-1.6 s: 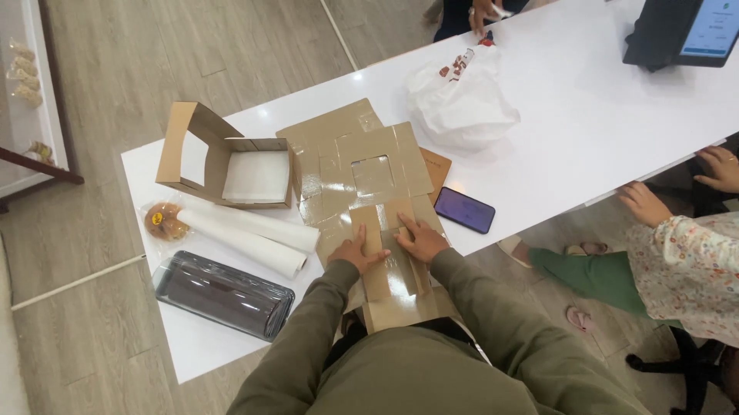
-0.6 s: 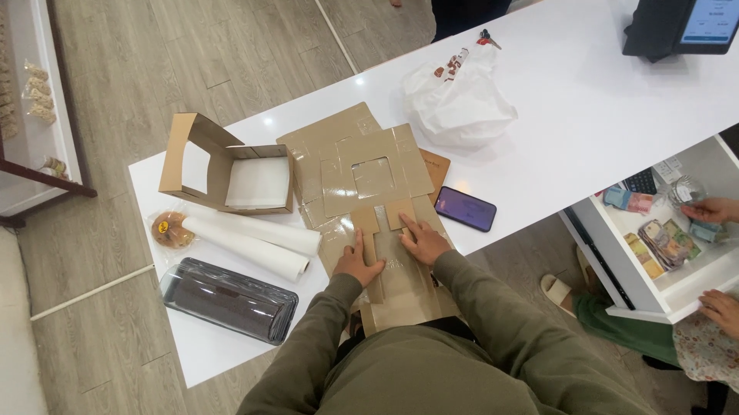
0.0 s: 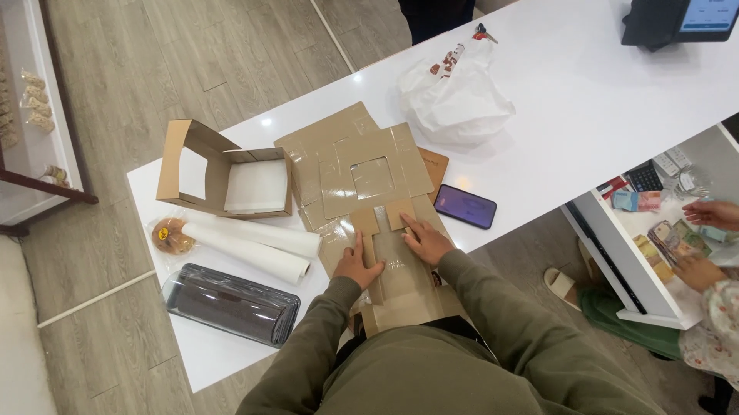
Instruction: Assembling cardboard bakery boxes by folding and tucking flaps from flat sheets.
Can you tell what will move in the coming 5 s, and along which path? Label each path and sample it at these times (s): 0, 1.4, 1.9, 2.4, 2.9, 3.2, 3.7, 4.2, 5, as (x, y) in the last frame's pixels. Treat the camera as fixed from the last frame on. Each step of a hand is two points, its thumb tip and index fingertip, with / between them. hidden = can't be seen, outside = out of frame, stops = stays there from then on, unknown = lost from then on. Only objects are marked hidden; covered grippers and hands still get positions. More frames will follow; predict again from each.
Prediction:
brown cardboard box blank with window: (383, 228) (377, 208) (367, 191) (361, 173) (350, 188) (350, 193) (372, 187) (401, 267) (373, 337)
left hand: (385, 262)/(358, 232) (358, 250)/(340, 222) (326, 236)/(319, 197) (289, 240)/(301, 209) (324, 251)/(313, 209) (344, 262)/(319, 216) (375, 260)/(333, 232) (344, 253)/(333, 239) (326, 268)/(325, 241)
right hand: (403, 235)/(402, 214) (418, 206)/(419, 192) (419, 190)/(417, 161) (409, 231)/(422, 186) (417, 245)/(422, 193) (416, 222)/(409, 209) (431, 185)/(429, 186) (436, 244)/(416, 189) (409, 240)/(387, 217)

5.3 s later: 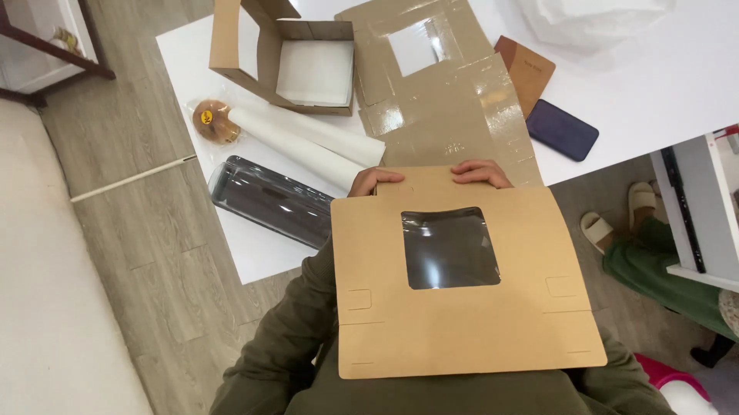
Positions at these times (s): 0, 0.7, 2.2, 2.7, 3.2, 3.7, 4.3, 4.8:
brown cardboard box blank with window: (456, 271) (453, 120) (433, 132) (429, 140) (438, 132) (484, 99) (479, 85) (459, 93)
left hand: (389, 208)/(392, 178) (409, 146)/(405, 134) (353, 155)/(320, 105) (352, 179)/(307, 139) (390, 172)/(399, 151) (415, 134)/(429, 116) (422, 132)/(403, 124) (411, 137)/(399, 129)
right hand: (479, 194)/(457, 178) (509, 102)/(486, 107) (516, 143)/(526, 112) (511, 164)/(523, 135) (519, 152)/(525, 130) (574, 113)/(567, 104) (597, 106)/(580, 70) unknown

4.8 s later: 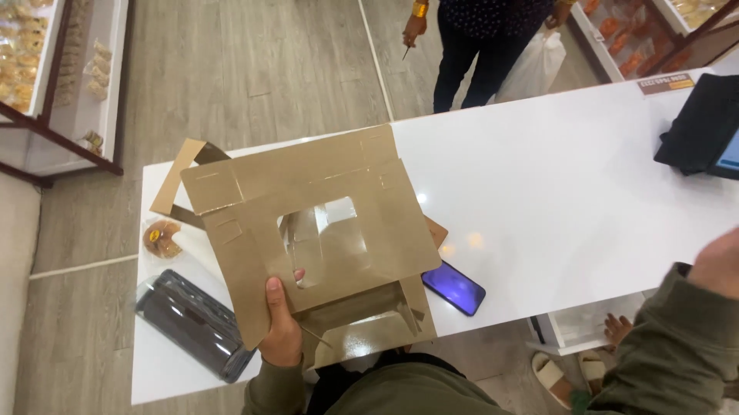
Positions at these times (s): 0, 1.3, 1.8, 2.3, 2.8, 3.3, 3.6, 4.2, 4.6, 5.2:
brown cardboard box blank with window: (323, 248) (258, 277) (263, 282) (285, 272) (293, 261) (297, 264) (297, 265) (316, 250) (319, 246) (311, 263)
left hand: (272, 281)/(270, 271) (190, 299)/(220, 299) (198, 302)/(226, 301) (222, 298)/(251, 296) (230, 295)/(260, 291) (231, 294)/(261, 290) (228, 295)/(261, 292) (206, 304)/(237, 260) (234, 260)/(247, 240) (277, 294)/(258, 256)

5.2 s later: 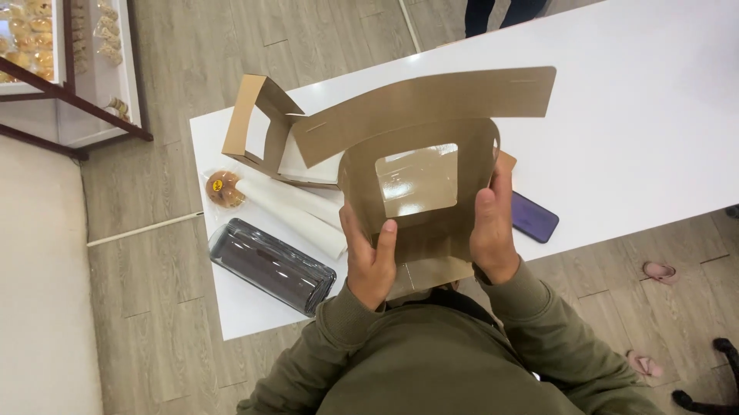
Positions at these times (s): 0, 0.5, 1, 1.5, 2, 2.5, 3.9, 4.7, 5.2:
brown cardboard box blank with window: (418, 184) (418, 180) (418, 199) (422, 203) (416, 200) (420, 207) (423, 225) (435, 217) (413, 216)
left hand: (383, 218)/(357, 182) (379, 219)/(353, 183) (372, 214)/(369, 217) (373, 216)/(370, 217) (359, 200)/(354, 209) (347, 200)/(321, 164) (372, 222)/(367, 203) (347, 236)/(345, 191) (321, 207)/(315, 161)
right hand: (494, 186)/(479, 144) (461, 196)/(486, 166) (458, 207)/(468, 192) (469, 198)/(472, 193) (468, 186)/(470, 187) (476, 177)/(468, 172) (455, 253)/(498, 158) (531, 189)/(501, 145) (527, 230)/(484, 127)

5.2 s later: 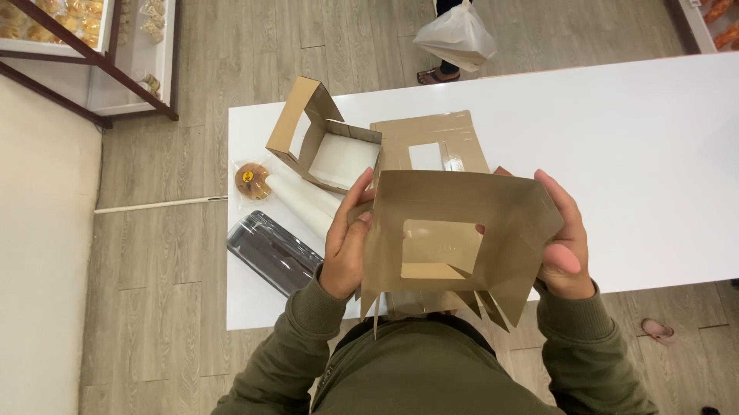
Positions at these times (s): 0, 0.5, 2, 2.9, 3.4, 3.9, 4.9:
brown cardboard box blank with window: (456, 242) (449, 252) (507, 271) (439, 269) (447, 256) (439, 215) (457, 221)
left hand: (365, 218)/(367, 174) (368, 217)/(389, 196) (461, 248)/(478, 244) (389, 292)/(381, 208) (377, 268)/(392, 247) (368, 229)/(372, 220) (406, 287)/(402, 224)
right hand: (571, 275)/(537, 170) (569, 235)/(523, 198) (559, 226)/(521, 232) (531, 225)/(492, 237) (546, 199)/(505, 200) unknown

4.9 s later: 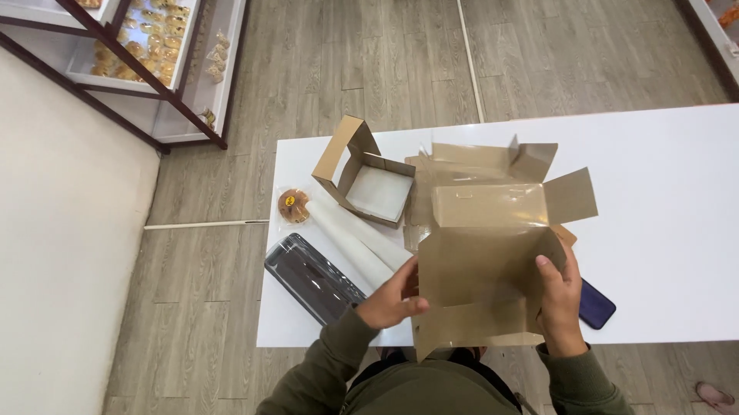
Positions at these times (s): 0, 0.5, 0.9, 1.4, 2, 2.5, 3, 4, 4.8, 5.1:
brown cardboard box blank with window: (491, 248) (511, 211) (483, 225) (501, 226) (490, 239) (484, 250) (482, 252) (492, 229) (478, 244) (474, 246)
left hand: (440, 306)/(436, 248) (422, 272)/(432, 240) (458, 240)/(440, 229) (448, 242)/(450, 249) (455, 276)/(451, 291) (451, 279)/(447, 290) (443, 283)/(436, 293) (460, 285)/(453, 294) (456, 307)/(444, 310) (445, 314)/(435, 319)
right hand: (540, 255)/(546, 232) (567, 301)/(580, 246) (510, 310)/(516, 274) (510, 301)/(504, 293) (496, 292)/(500, 297) (460, 294)/(465, 293) (451, 298)/(459, 300) (463, 295)/(465, 289) (457, 306)/(449, 298) (448, 311)/(441, 307)

